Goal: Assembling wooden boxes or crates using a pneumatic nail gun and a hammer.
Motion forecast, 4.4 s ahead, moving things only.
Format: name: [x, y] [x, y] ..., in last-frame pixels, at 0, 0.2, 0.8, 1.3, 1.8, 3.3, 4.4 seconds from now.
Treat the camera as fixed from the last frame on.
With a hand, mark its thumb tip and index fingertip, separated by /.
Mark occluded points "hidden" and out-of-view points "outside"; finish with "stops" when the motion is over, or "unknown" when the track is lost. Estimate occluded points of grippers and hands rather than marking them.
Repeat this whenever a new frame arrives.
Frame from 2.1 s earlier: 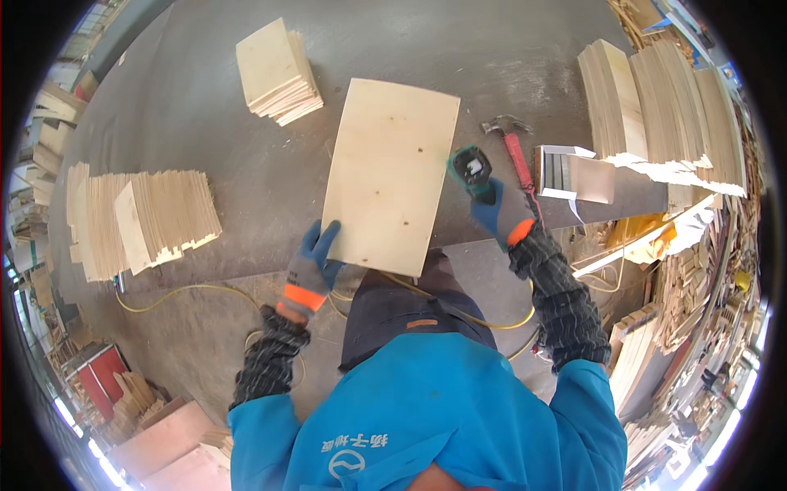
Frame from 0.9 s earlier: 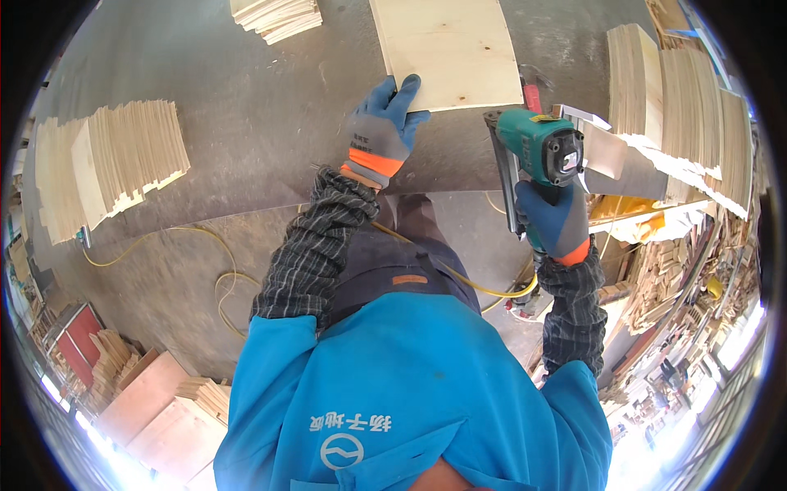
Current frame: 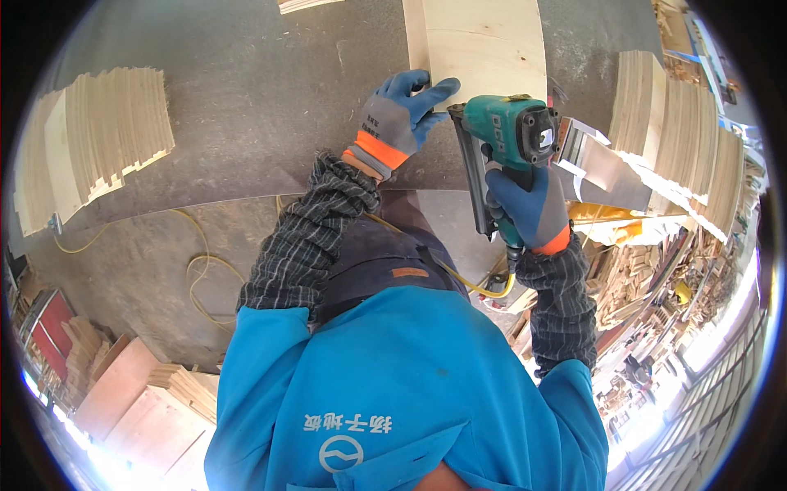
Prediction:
teal pneumatic nail gun: [504, 145] [504, 144] [530, 148] [529, 148] [536, 149] [573, 154] [593, 187]
left hand: [435, 114]/[455, 83] [436, 112]/[456, 83] [439, 113]/[457, 85] [437, 113]/[456, 84] [439, 112]/[456, 85] [435, 109]/[453, 85] [465, 151]/[474, 122]
right hand: [493, 176]/[488, 171] [492, 178]/[485, 160] [514, 175]/[506, 162] [515, 173]/[509, 161] [522, 175]/[513, 162] [564, 171]/[556, 163] [578, 200]/[574, 188]

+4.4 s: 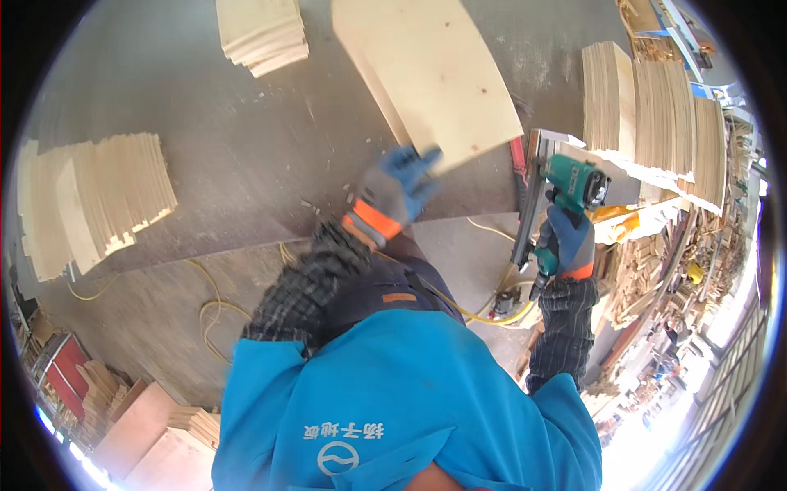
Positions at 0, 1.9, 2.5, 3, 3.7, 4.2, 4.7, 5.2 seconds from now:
plywood box: [428, 76] [438, 99] [437, 95] [431, 92] [428, 92] [431, 93] stops
teal pneumatic nail gun: [566, 194] [573, 173] [447, 189] [438, 182] [464, 183] [466, 181] [484, 180] [519, 182]
left hand: [435, 183]/[438, 155] [367, 172]/[362, 137] [375, 159]/[374, 131] [376, 164]/[381, 135] [383, 164]/[383, 136] [382, 164]/[381, 135] [381, 162]/[382, 134] [431, 156]/[429, 118]
right hand: [552, 210]/[547, 200] [560, 192]/[557, 189] [441, 225]/[438, 219] [429, 215]/[426, 204] [450, 212]/[446, 198] [456, 207]/[452, 197] [468, 209]/[465, 202] [506, 205]/[500, 193]

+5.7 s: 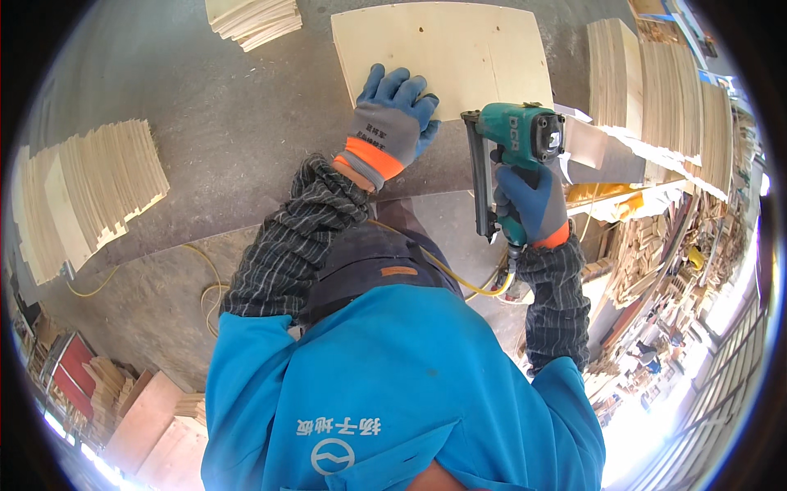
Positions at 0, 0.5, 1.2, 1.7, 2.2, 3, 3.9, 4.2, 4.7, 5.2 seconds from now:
teal pneumatic nail gun: [514, 147] [507, 148] [505, 148] [529, 148] [537, 144] [559, 142] [570, 142] [588, 145] [581, 142] [603, 142]
right hand: [504, 169]/[496, 158] [496, 171]/[488, 163] [496, 173]/[489, 165] [516, 170]/[509, 163] [525, 167]/[517, 161] [547, 162]/[542, 163] [560, 158]/[554, 154] [579, 158]/[572, 154] [573, 153]/[565, 149] [587, 148]/[584, 151]

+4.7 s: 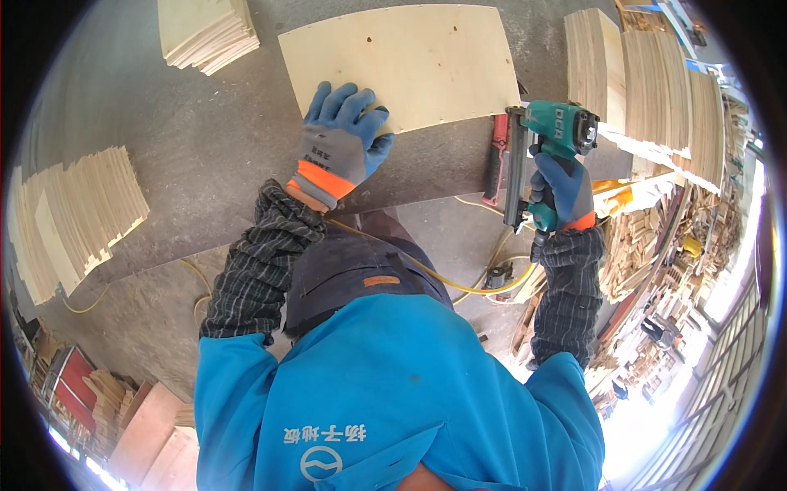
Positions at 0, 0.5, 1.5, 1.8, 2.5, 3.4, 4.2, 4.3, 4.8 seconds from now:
plywood box: [400, 68] [401, 67] [390, 69] [383, 75] [371, 186] [375, 197] [345, 122] [359, 121] [368, 121]
teal pneumatic nail gun: [551, 142] [579, 140] [543, 98] stops
red-handled claw hammer: [498, 140] [498, 140] [498, 140] [498, 140] [498, 140] [498, 140] [502, 117] [509, 111] [434, 130]
right hand: [543, 155]/[536, 150] [562, 147]/[560, 151] [511, 65]/[521, 59] [500, 65]/[496, 67] [457, 222]/[462, 198] [451, 220]/[455, 202] [489, 151]/[492, 143] [502, 152]/[492, 145] [420, 182]/[417, 161]

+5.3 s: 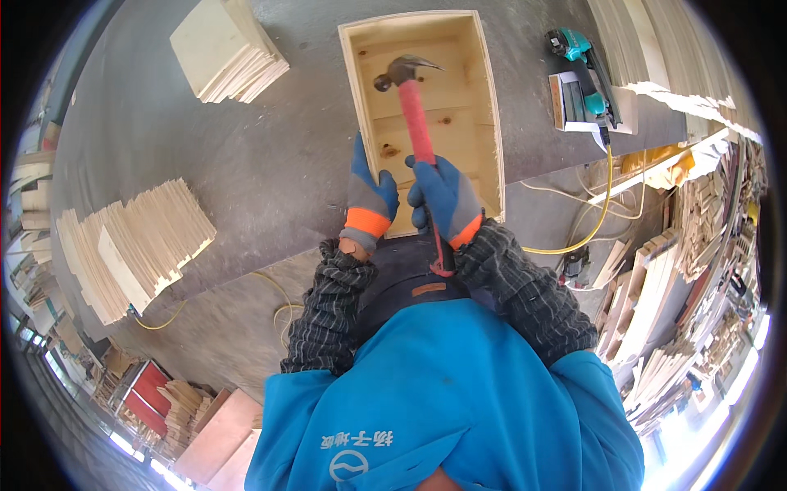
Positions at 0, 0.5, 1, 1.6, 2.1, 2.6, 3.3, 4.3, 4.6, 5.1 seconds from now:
plywood box: [424, 120] [422, 117] [419, 117] [419, 115] [420, 116] [419, 116] [421, 116] [419, 116] [416, 137] [413, 142]
red-handled claw hammer: [417, 125] [414, 120] [422, 102] [415, 108] [414, 114] [411, 119] [402, 122] [468, 112] [638, 135] [581, 124]
left hand: [386, 176]/[369, 139] [381, 177]/[359, 140] [383, 175]/[357, 139] [381, 174]/[356, 138] [382, 175]/[357, 140] [381, 173]/[358, 138] [387, 176]/[363, 138] [385, 176]/[364, 134] [372, 187]/[367, 155] [371, 200]/[366, 165]
right hand: [423, 162]/[412, 166] [412, 163]/[413, 167] [415, 153]/[418, 156] [422, 165]/[428, 156] [421, 163]/[422, 161] [418, 164]/[416, 168] [419, 167]/[427, 159] [474, 161]/[460, 155] [596, 193]/[580, 164] [564, 182]/[563, 160]

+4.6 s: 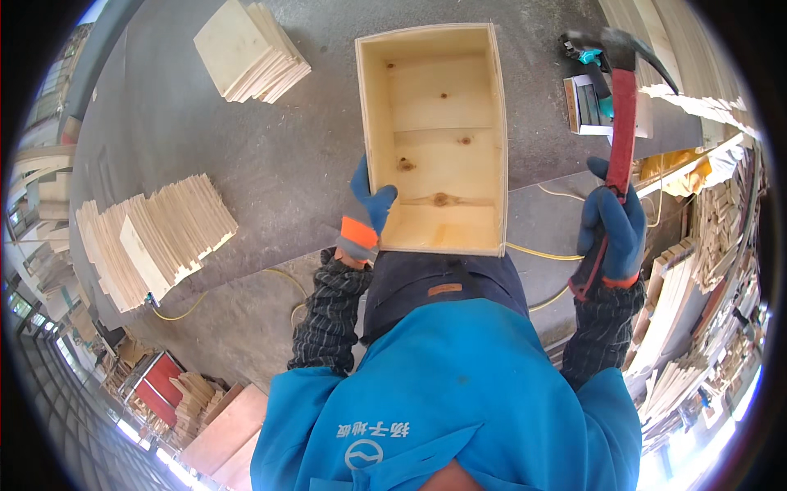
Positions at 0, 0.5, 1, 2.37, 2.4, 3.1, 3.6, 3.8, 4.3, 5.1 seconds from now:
plywood box: [434, 139] [431, 144] [429, 145] [439, 112] [443, 106] [446, 118] [448, 100] [451, 102] [450, 97] [445, 105]
red-handled claw hammer: [622, 123] [592, 122] [575, 128] [493, 120] [487, 118] [460, 117] [449, 117] [453, 114] [451, 117] [540, 239]
left hand: [390, 187]/[386, 156] [389, 199]/[385, 165] [386, 197]/[387, 170] [358, 74]/[359, 27] [354, 60]/[359, 19] [338, 67]/[351, 31] [345, 50]/[357, 18] [347, 41]/[359, 12] [347, 42]/[359, 11] [358, 104]/[352, 54]
right hand: [606, 193]/[592, 166] [577, 184]/[576, 163] [566, 187]/[565, 167] [506, 170]/[510, 158] [503, 166]/[505, 154] [468, 156]/[474, 154] [458, 154]/[469, 152] [461, 155]/[476, 152] [455, 158]/[467, 159] [521, 288]/[524, 267]

